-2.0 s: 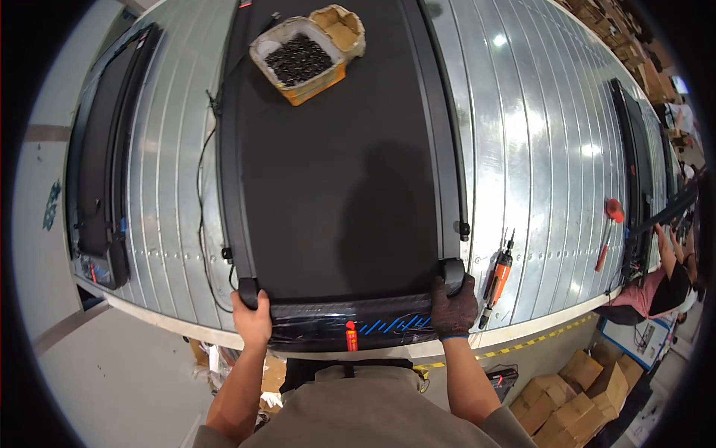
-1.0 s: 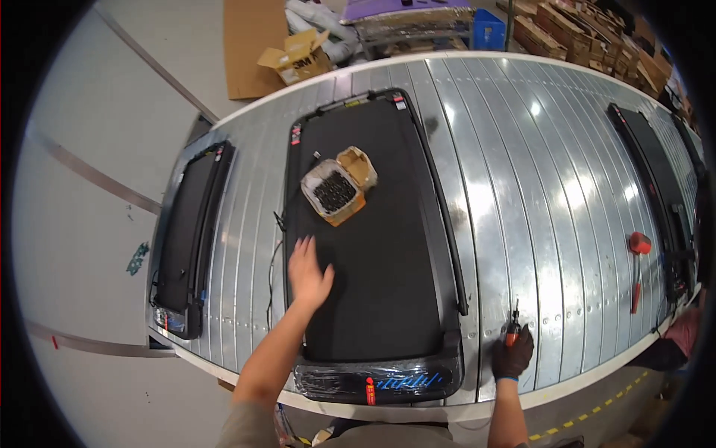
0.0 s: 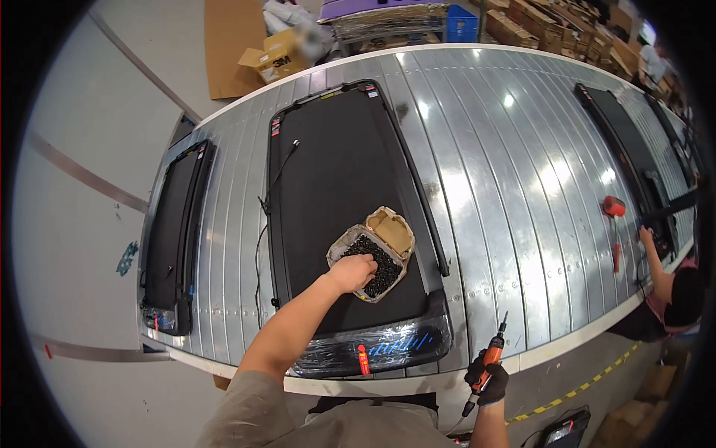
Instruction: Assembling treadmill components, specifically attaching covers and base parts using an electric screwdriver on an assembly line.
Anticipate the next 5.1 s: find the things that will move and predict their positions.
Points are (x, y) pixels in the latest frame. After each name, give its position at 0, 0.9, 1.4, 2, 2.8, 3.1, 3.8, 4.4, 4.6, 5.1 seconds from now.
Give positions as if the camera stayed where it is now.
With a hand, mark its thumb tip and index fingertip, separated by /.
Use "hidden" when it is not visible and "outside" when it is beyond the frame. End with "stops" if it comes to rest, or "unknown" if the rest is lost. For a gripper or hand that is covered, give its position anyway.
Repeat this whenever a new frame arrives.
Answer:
orange electric screwdriver: (490, 361) (343, 381) (335, 379) (304, 326) (312, 350) (318, 362) (300, 359) (365, 395) (358, 378) (310, 341)
small black screw: hidden (364, 323) (358, 323) (400, 315) hidden hidden hidden hidden hidden hidden
left hand: (373, 278)/(371, 273) (354, 314)/(362, 318) (354, 318)/(358, 318) (398, 311)/(398, 317) (399, 387)/(405, 386) (450, 432)/(486, 401) (438, 234)/(442, 231) (374, 203)/(374, 196) (373, 202)/(372, 194) (347, 265)/(351, 270)
right hand: (492, 367)/(484, 355) (381, 380)/(399, 358) (377, 375)/(391, 355) (336, 320)/(350, 318) (330, 364)/(343, 364) (303, 386)/(316, 382) (310, 358)/(323, 362) (390, 381)/(407, 388) (382, 362)/(401, 367) (341, 336)/(366, 324)

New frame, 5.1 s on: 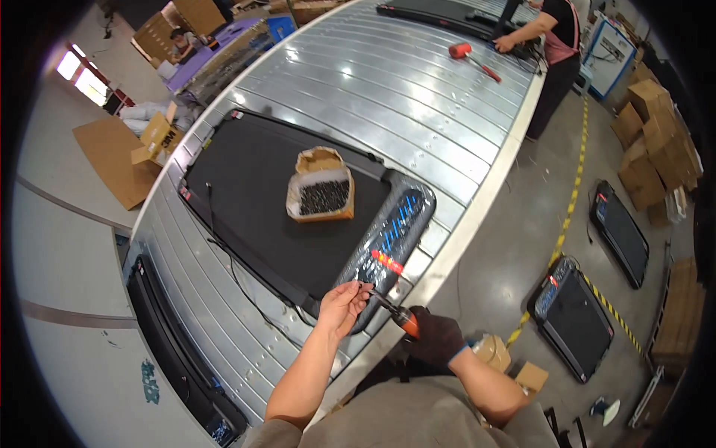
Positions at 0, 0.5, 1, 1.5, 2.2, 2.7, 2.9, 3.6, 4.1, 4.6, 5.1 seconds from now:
orange electric screwdriver: (409, 324) (416, 337) (390, 341) (342, 351) (367, 380) (455, 352) (478, 353) (428, 341) (412, 347) (377, 332) (366, 342)
small black screw: (367, 289) (375, 310) (364, 306) (307, 317) hidden hidden hidden hidden hidden hidden hidden
small black screw: hidden hidden hidden hidden hidden hidden hidden (381, 310) (361, 323) (341, 298) hidden
left hand: (354, 282)/(360, 284) (365, 304)/(369, 305) (357, 302)/(362, 304) (303, 316)/(309, 317) (322, 318)/(307, 289) (340, 246)/(337, 240) (337, 227)/(338, 223) (371, 306)/(378, 304) (349, 318)/(356, 317) (338, 298)/(343, 298) (323, 320)/(319, 311)
right hand: (405, 342)/(414, 314) (409, 354)/(418, 329) (382, 360)/(393, 338) (340, 370)/(350, 348) (369, 395)/(374, 375) (451, 367)/(461, 348) (467, 367)/(482, 350) (425, 362)/(432, 332) (413, 368)/(415, 340) (372, 351)/(382, 332) (369, 363)/(376, 340)

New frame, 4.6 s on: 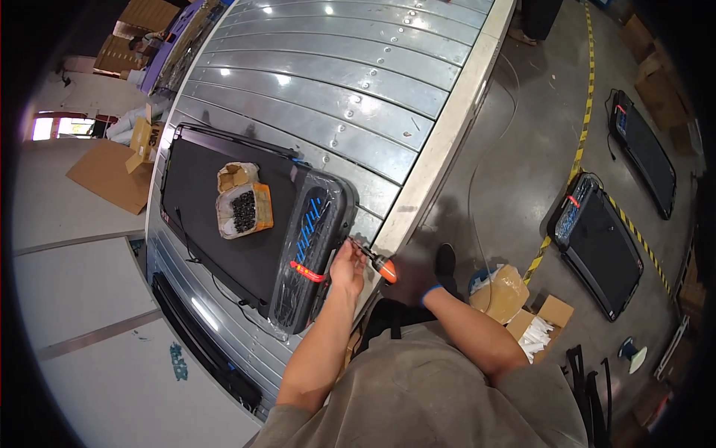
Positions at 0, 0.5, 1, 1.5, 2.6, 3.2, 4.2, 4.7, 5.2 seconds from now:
orange electric screwdriver: (387, 270) (378, 281) (399, 300) (473, 278) (451, 264) (471, 266) (446, 297) (467, 258) (512, 110)
small black screw: hidden hidden hidden hidden (392, 260) (412, 294) hidden hidden hidden
left hand: (348, 240)/(353, 239) (334, 265)/(331, 256) (353, 292)/(332, 250) (340, 244)/(334, 236) (379, 259)/(385, 258) (402, 301)/(406, 296) (381, 363)/(372, 358) (398, 300)/(386, 300) (378, 216)/(376, 231)
right hand: (383, 290)/(392, 269) (382, 301)/(388, 278) (402, 314)/(405, 296) (469, 295)/(475, 272) (453, 287)/(448, 249) (491, 285)/(468, 272) (457, 287)/(440, 289) (479, 246)/(459, 254) (527, 126)/(510, 107)

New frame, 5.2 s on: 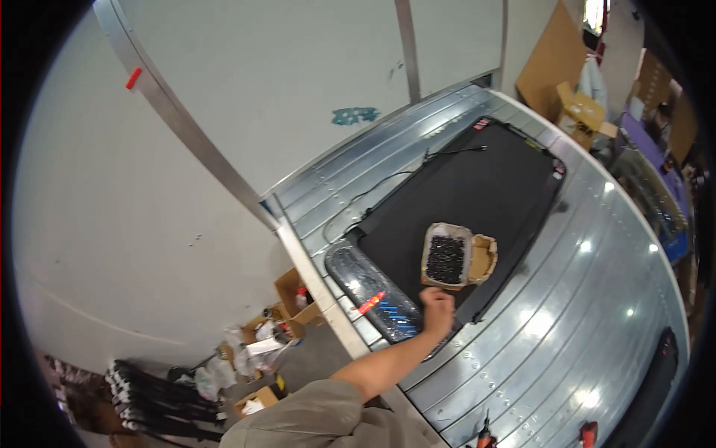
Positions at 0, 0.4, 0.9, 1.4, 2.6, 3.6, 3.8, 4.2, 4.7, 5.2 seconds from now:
orange electric screwdriver: (486, 439) outside outside outside outside outside outside outside outside outside
cardboard box of black screws: (455, 256) (466, 237) (483, 263) (521, 347) (564, 313) (485, 278) (472, 297) (530, 327) (601, 366) hidden
left hand: (450, 295)/(437, 287) (437, 243)/(441, 245) (447, 264)/(450, 266) (492, 344)/(502, 330) (488, 420)/(498, 422) (454, 266)/(445, 252) (438, 295)/(441, 283) (481, 312)/(488, 298) (592, 346)/(587, 338) (453, 412)/(447, 417)
right hand: (466, 447)/(488, 437) outside (376, 440)/outside (394, 435)/(411, 443) (501, 433)/(522, 409) outside outside (487, 380)/(491, 374) (517, 440)/(523, 439) outside

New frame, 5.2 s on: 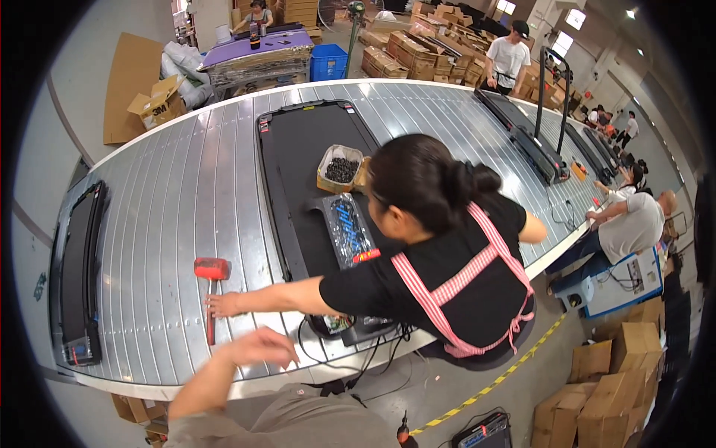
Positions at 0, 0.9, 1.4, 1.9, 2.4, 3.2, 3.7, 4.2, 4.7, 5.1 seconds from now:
orange electric screwdriver: (404, 436) hidden hidden (437, 386) (420, 301) (435, 290) stops
black motor cover with blue stripes: (354, 241) (354, 241) (354, 241) (354, 241) (293, 295) (292, 298) (409, 385) (402, 410) (380, 438) (383, 411)
black power cord: (336, 361) (275, 300) (273, 246) (246, 233) stops
left hand: (286, 354)/(295, 360) (248, 278)/(242, 269) (278, 170)/(275, 168) (263, 240)/(260, 224) (287, 382)/(293, 379) (224, 368)/(250, 354) (342, 425)/(306, 403) outside/(274, 437) outside outside/(258, 445)
right hand: (390, 408)/(396, 407) (377, 396)/(380, 402) (421, 389)/(427, 388) (425, 395)/(440, 387) (410, 318)/(421, 311) (392, 289)/(375, 279) (514, 340)/(507, 316) (502, 358)/(506, 339) (478, 405)/(494, 366) (421, 370)/(407, 347)

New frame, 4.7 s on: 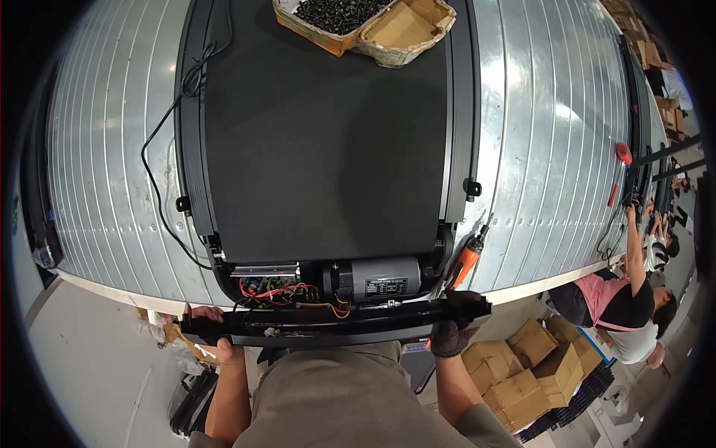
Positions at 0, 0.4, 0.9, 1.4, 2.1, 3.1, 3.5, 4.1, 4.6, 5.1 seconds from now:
orange electric screwdriver: (467, 260) (467, 260) (467, 260) (467, 260) (467, 260) (409, 206) (389, 212) (399, 295) (366, 304) (332, 258)
cardboard box of black screws: (360, 22) (360, 22) (360, 22) (360, 22) (360, 22) (360, 22) (324, 17) (378, 122) (390, 153) (390, 153)
black motor cover with blue stripes: (336, 326) (348, 310) (341, 319) (350, 305) (343, 259) (354, 234) stops
left hand: (223, 347)/(187, 301) (264, 310)/(224, 289) (299, 319)/(253, 295) (274, 283)/(235, 272) (211, 205)/(197, 203) (206, 134)/(214, 108) (293, 46)/(295, 30) (370, 95)/(378, 93) (377, 73)/(377, 67) (351, 54)/(355, 51)
right hand: (432, 322)/(466, 290) (402, 286)/(401, 258) (337, 302)/(322, 296) (322, 270)/(290, 267) (381, 193)/(412, 185) (370, 200)/(397, 184) (375, 202)/(375, 192) (386, 304)/(384, 288) (336, 285)/(341, 275) (315, 232)/(327, 229)

